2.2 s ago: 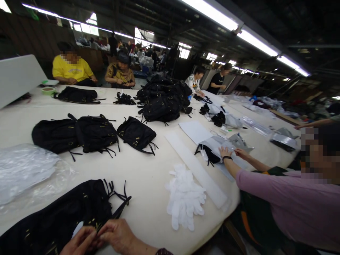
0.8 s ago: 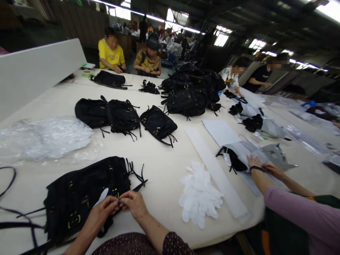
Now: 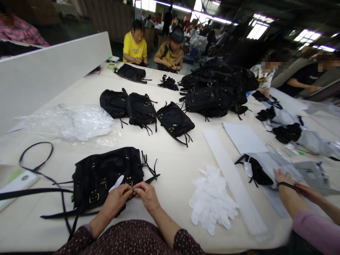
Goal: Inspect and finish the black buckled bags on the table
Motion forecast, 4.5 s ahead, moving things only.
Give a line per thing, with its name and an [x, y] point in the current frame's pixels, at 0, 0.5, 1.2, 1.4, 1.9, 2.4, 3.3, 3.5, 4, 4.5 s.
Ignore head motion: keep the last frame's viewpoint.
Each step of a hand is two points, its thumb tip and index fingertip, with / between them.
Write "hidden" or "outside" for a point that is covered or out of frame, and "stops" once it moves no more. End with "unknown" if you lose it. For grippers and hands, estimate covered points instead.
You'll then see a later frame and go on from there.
black bag with gold buckles: [108, 177] [110, 176] [108, 176] [109, 177] [112, 174] [114, 172] [113, 171] [115, 173] [120, 174] [120, 178]
coiled black strap with white wrap: [116, 185] [116, 185] [116, 185] [116, 185] [116, 185] [126, 183] [143, 202] [144, 202] [140, 184] hidden
left hand: [131, 191]/[132, 194] [131, 190]/[132, 194] [113, 178]/[115, 173] [81, 176]/[81, 171] [87, 186]/[82, 179] [112, 199]/[117, 188] [115, 177]/[115, 175] [114, 170]/[113, 167] [118, 169]/[117, 168] [115, 165]/[112, 165]
right hand: [136, 190]/[133, 189] [136, 188]/[132, 190] [147, 186]/[144, 185] [145, 195]/[145, 201] [139, 189]/[140, 188] [125, 199]/[124, 182] [147, 205]/[144, 197] [149, 203]/[146, 196] [141, 178]/[137, 174] [139, 186]/[130, 183]

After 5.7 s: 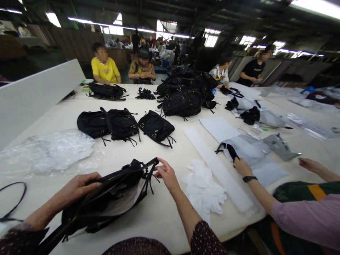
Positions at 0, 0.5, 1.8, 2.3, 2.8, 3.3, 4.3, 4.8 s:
black bag with gold buckles: [109, 197] [107, 194] [97, 176] [102, 193] [107, 202] [106, 203] [104, 200] [105, 196]
left hand: [102, 182]/[102, 186] [100, 180]/[99, 182] [131, 174]/[132, 172] [145, 196]/[142, 203] [151, 233]/[150, 239] [156, 224]/[156, 227] [143, 219]/[142, 228] [137, 218]/[138, 220]
right hand: [159, 168]/[158, 159] [157, 162]/[155, 150] [139, 155]/[138, 155] [147, 186]/[145, 187] [158, 231]/[155, 228] [161, 220]/[160, 224] [157, 211]/[156, 210] [142, 217]/[142, 221]

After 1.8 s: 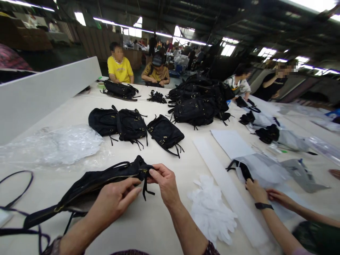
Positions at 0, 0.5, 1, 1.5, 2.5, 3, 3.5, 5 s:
black bag with gold buckles: [104, 188] [106, 205] [107, 209] [105, 211] [104, 207] [106, 203] [103, 199] [98, 204]
left hand: [140, 190]/[140, 186] [150, 215]/[146, 222] [149, 254]/outside [156, 246]/[155, 248] [143, 237]/[140, 246] [138, 236]/[137, 237] [120, 249]/outside [109, 233]/[111, 240]
right hand: [151, 169]/[149, 168] [154, 205]/[151, 205] [158, 254]/[155, 251] [162, 242]/[161, 246] [159, 231]/[158, 229] [143, 236]/[142, 240] outside [138, 221]/[120, 224]

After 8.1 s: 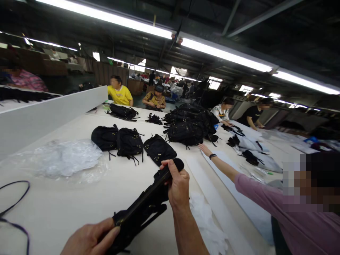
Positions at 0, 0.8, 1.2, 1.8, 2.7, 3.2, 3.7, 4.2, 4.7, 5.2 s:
black bag with gold buckles: [141, 212] [134, 196] [125, 212] [130, 214] [135, 212] [148, 208] [146, 211] [142, 212] stops
left hand: [117, 226]/[108, 243] [95, 213]/[95, 219] [99, 245]/outside [103, 239]/outside [122, 247]/outside unknown
right hand: [171, 160]/[164, 163] [181, 151]/[175, 152] [169, 191]/[174, 186] [114, 252]/[109, 248] [134, 253]/[127, 244] [145, 242]/[136, 245] [148, 248]/[147, 243] [157, 247]/[154, 250] [156, 251]/[153, 253] outside

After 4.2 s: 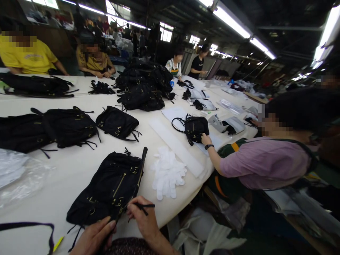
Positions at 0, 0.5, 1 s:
left hand: [116, 219]/[115, 233] [114, 222]/[111, 236] [111, 225]/[108, 240]
right hand: [130, 204]/[129, 207] [130, 207]/[129, 209] [120, 220]/[124, 221]

